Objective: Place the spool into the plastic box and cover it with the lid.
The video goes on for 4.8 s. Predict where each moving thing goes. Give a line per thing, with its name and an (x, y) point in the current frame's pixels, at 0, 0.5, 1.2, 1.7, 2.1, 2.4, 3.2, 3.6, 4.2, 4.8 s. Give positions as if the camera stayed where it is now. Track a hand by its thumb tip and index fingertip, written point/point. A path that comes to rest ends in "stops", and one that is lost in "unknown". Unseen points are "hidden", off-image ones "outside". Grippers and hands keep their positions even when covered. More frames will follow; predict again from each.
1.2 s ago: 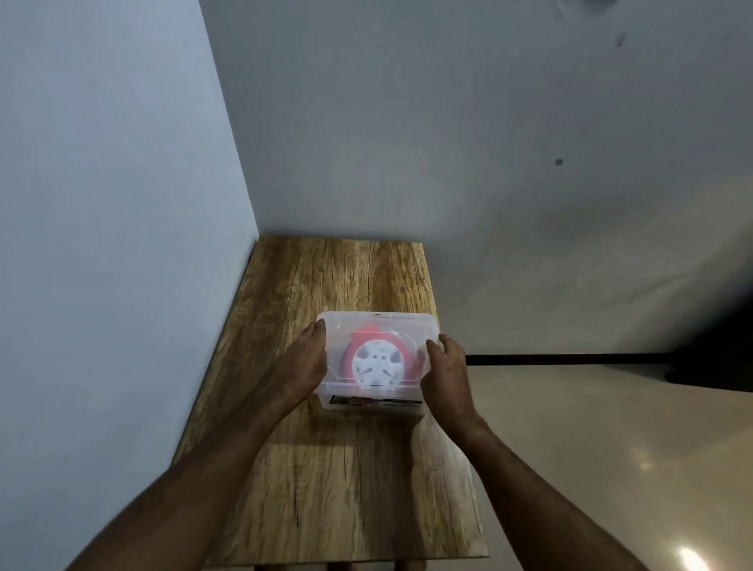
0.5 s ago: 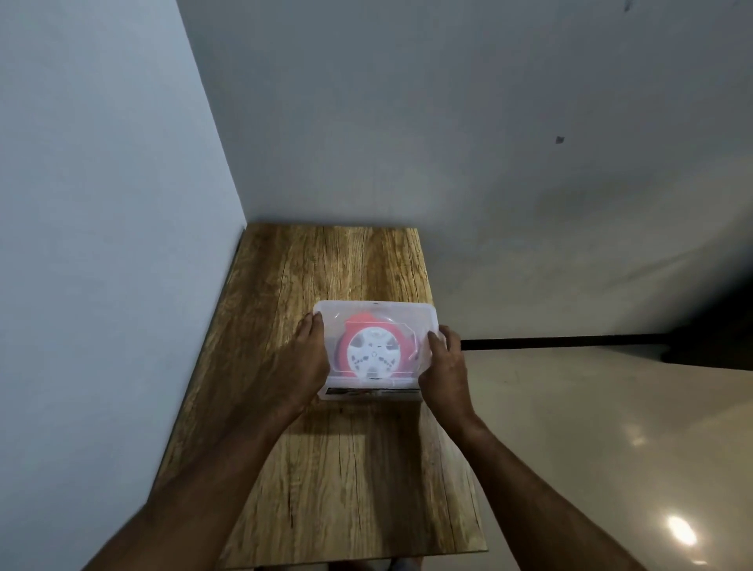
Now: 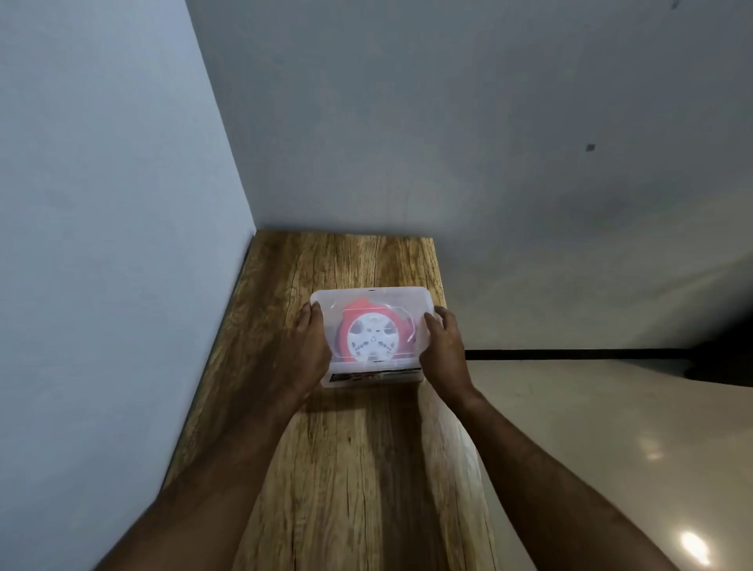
translucent plastic lid: (372, 328) (370, 307) stops
clear plastic box with red latches: (372, 343) (372, 343) (372, 343) (373, 328) (373, 326) (371, 323) (372, 313) stops
left hand: (317, 336)/(313, 305) (351, 318)/(330, 267) (364, 324)/(354, 284) (320, 295)/(317, 309) (358, 298)/(337, 269) (370, 304)/(354, 279) (370, 304)/(354, 281) (294, 296)/(299, 307) (318, 305)/(318, 310) (320, 299)/(317, 296)
right hand: (423, 340)/(422, 317) (390, 303)/(407, 281) (378, 304)/(391, 283) (435, 297)/(419, 305) (435, 300)/(424, 303) (423, 296)/(428, 293) (382, 291)/(404, 267) (365, 303)/(380, 278) stops

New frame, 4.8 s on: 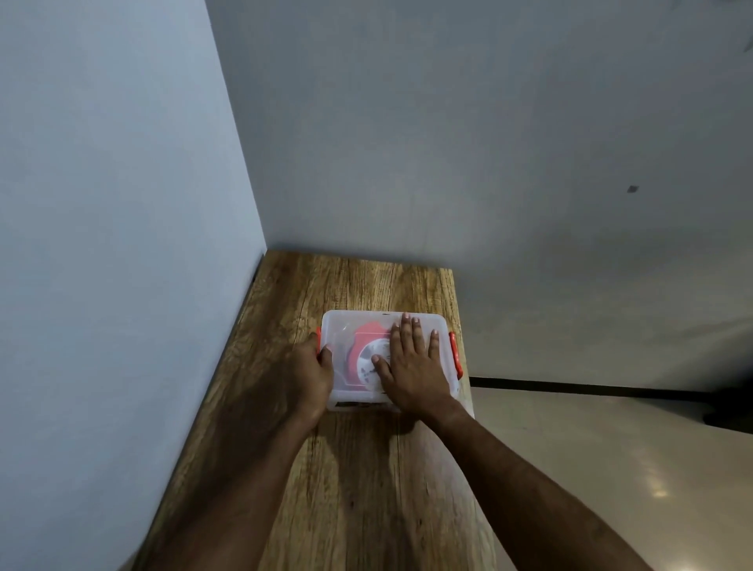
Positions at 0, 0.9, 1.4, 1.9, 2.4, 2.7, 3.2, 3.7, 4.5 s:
translucent plastic lid: (386, 356) (386, 355) (390, 306) (385, 273) (385, 264) (383, 273) (383, 265) stops
clear plastic box with red latches: (386, 364) (386, 362) (390, 315) (384, 282) (384, 272) (383, 280) (383, 273) stops
red and white cable spool: (382, 360) (384, 362) (390, 313) (383, 281) (383, 273) (383, 280) (383, 272) (383, 268) (382, 265)
left hand: (331, 345)/(327, 339) (337, 339)/(337, 338) (347, 290)/(340, 291) (348, 261)/(341, 268) (370, 250)/(357, 236) (365, 308)/(360, 281) (372, 311)/(364, 275) (379, 284)/(371, 253) (387, 282)/(369, 271)
right hand: (379, 356)/(397, 322) (436, 356)/(443, 335) (437, 306)/(445, 288) (426, 274)/(428, 259) (399, 272)/(413, 249) (388, 291)/(402, 270) (386, 285)/(400, 268) (381, 284)/(400, 270) (399, 277)/(411, 269)

